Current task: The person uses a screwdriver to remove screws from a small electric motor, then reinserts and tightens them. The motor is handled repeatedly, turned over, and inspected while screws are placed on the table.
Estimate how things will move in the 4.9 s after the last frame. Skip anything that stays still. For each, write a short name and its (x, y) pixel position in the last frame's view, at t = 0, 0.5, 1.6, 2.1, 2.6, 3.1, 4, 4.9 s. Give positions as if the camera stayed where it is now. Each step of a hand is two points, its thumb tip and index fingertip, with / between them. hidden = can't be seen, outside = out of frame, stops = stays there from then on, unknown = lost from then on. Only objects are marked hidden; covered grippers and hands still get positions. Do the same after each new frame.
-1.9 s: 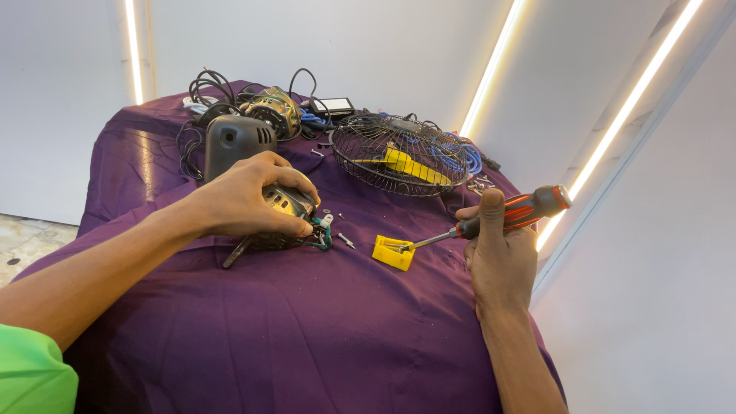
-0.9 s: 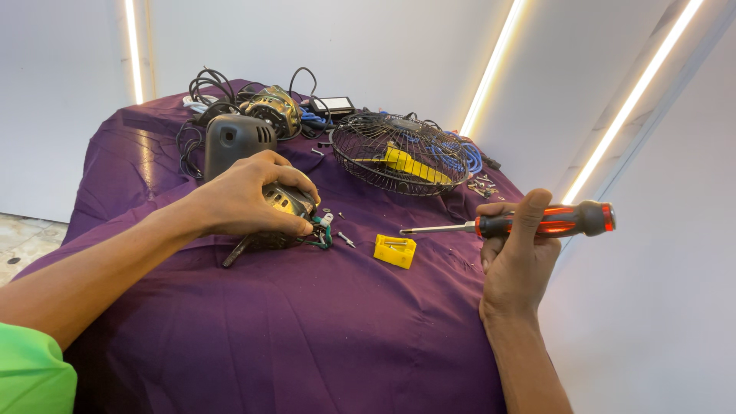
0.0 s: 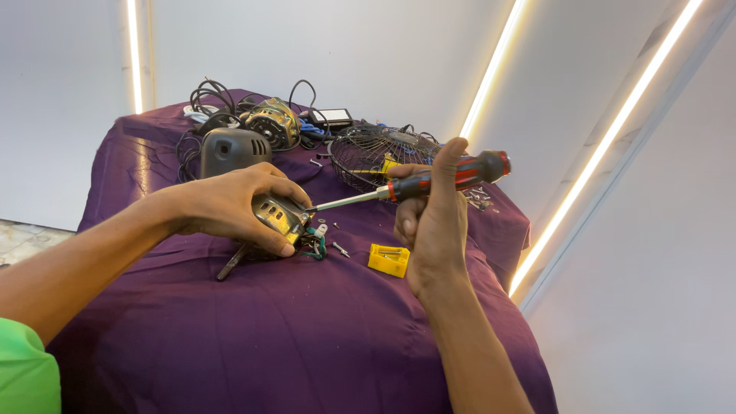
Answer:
red and black screwdriver: (419, 184) (404, 201) (395, 202) (395, 204) (397, 205) (403, 206) (414, 198) (404, 201)
small metal electric motor with shaft and green wires: (275, 224) (277, 224) (279, 224) (280, 226) (283, 226) (283, 226) (285, 223) (297, 227)
left hand: (290, 256)/(310, 208) (301, 253)/(311, 212) (300, 244)/(310, 215) (293, 249)/(317, 214) (301, 249)/(315, 217) (299, 244)/(317, 214) (287, 255)/(320, 228) (303, 255)/(306, 214)
right hand: (463, 151)/(395, 183) (446, 166)/(380, 197) (424, 170)/(370, 201) (426, 172)/(372, 203) (428, 175)/(373, 205) (441, 176)/(383, 202) (429, 154)/(430, 166) (421, 175)/(474, 168)

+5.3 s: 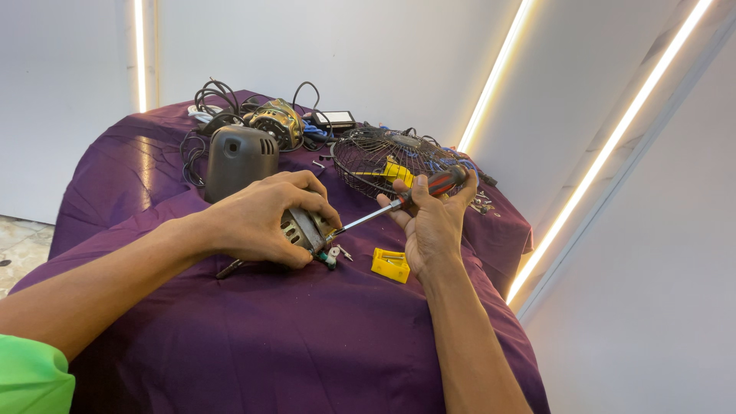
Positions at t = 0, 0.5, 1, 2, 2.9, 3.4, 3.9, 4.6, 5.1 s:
left hand: (302, 260)/(338, 227) (304, 261)/(336, 230) (307, 265)/(340, 232) (310, 266)/(325, 235) stops
right hand: (419, 177)/(470, 168) (419, 177)/(455, 161) (413, 180)/(448, 172) (417, 180)/(443, 165) (416, 176)/(444, 164) (422, 172)/(447, 163) (427, 173)/(445, 167) (433, 175)/(440, 170) (442, 187)/(450, 171)

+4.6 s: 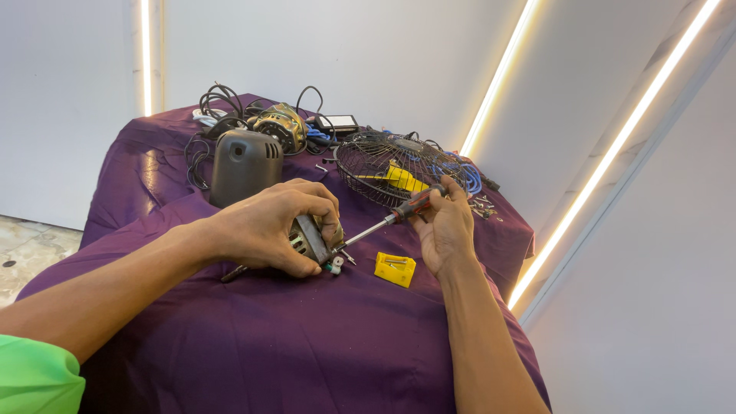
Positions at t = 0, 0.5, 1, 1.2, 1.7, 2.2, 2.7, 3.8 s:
right hand: (435, 179)/(443, 174) (444, 192)/(453, 176) (449, 184)/(447, 182) (443, 183)/(448, 175) (426, 185)/(446, 169) (435, 176)/(444, 174) (443, 179)/(444, 177) (435, 183)/(446, 177)

